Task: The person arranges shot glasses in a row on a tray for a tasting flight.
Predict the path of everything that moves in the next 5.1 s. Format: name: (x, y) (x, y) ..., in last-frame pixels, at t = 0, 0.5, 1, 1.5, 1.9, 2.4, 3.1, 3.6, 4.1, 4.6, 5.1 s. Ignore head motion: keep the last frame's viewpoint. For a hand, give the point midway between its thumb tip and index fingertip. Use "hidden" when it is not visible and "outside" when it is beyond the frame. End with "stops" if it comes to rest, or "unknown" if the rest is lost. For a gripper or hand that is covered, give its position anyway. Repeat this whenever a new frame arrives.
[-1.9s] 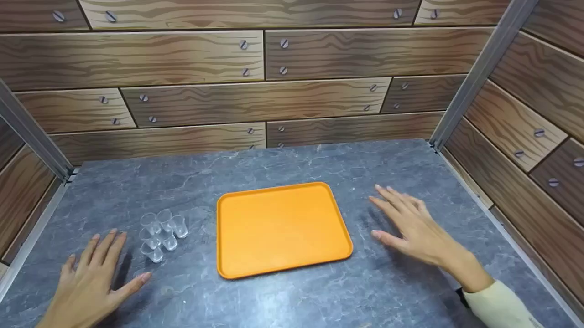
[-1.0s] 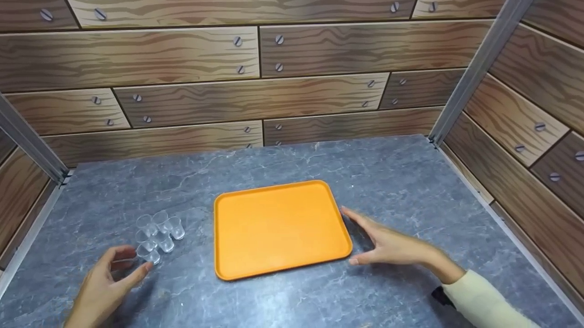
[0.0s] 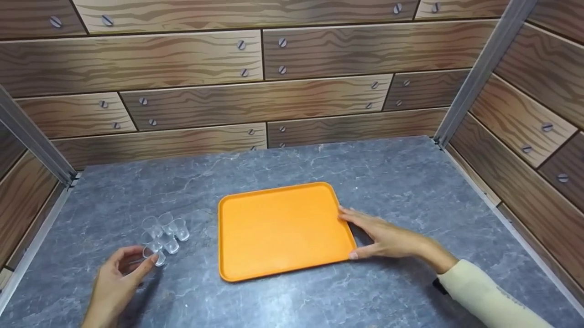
clear shot glass: (154, 255) (157, 256) (157, 255) (156, 262) (162, 259) (186, 254) (212, 237) (241, 231) (269, 224) (304, 218) (325, 211)
left hand: (166, 253) (171, 254) (173, 256) (171, 258) (175, 256) (199, 251) (225, 235) (254, 229) (282, 222) (314, 216) (334, 213)

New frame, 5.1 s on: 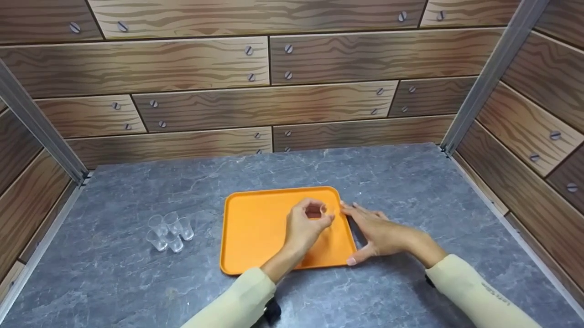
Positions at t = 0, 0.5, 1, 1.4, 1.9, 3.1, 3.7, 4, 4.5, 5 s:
clear shot glass: (328, 215) (337, 213) stops
left hand: (336, 217) (347, 214) (347, 215) (346, 216) (339, 217) (299, 224) (270, 230) (252, 233) (219, 242) (188, 248)

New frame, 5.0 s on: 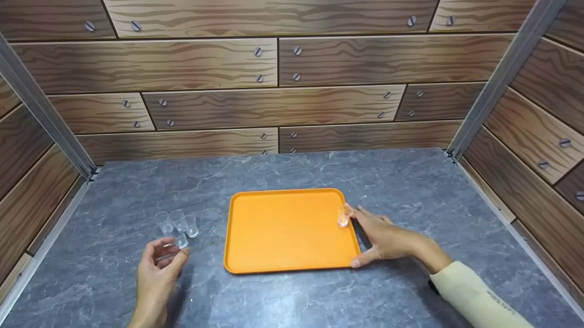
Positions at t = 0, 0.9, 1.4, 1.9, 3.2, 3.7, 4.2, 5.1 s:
clear shot glass: (179, 239) (179, 239) (178, 238) (183, 242) (216, 235) (242, 224) (269, 222) (302, 219)
left hand: (193, 245) (189, 237) (193, 237) (195, 240) (228, 231) (254, 222) (282, 220) (313, 218)

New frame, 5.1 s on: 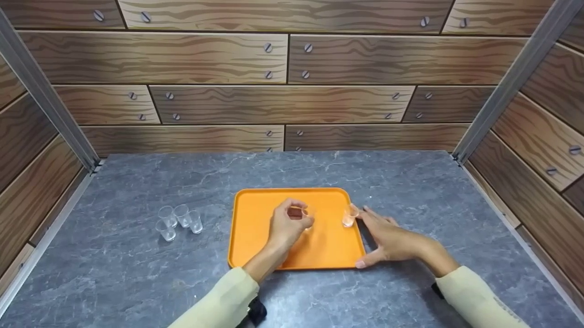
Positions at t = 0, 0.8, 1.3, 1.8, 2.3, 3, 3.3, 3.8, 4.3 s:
clear shot glass: (308, 218) (322, 215) stops
left hand: (318, 217) (332, 216) (335, 217) (335, 219) (336, 218) (322, 218) (315, 217) (294, 217) (263, 221)

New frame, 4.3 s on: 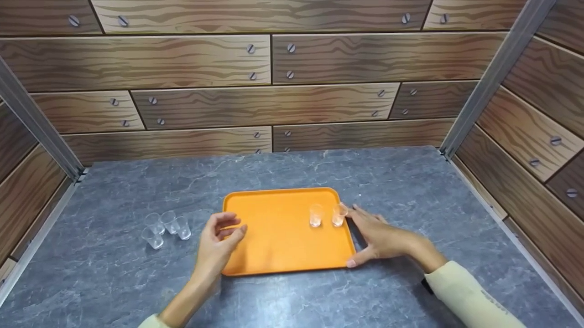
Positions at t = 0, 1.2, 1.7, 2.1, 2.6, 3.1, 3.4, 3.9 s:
clear shot glass: (152, 238) (152, 238) (152, 238) (153, 238) (153, 239) (153, 242) (154, 241) (165, 240)
left hand: (252, 224) (175, 248) (161, 237) (164, 235) (166, 235) (164, 238) (167, 237) (179, 236)

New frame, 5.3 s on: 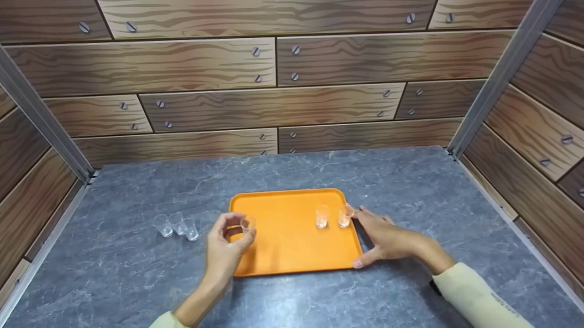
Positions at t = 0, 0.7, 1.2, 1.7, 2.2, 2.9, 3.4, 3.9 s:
clear shot glass: (248, 229) (283, 225) (292, 221) (298, 218) stops
left hand: (260, 226) (295, 225) (303, 221) (308, 219) (308, 218) (303, 219) (290, 221) (273, 224)

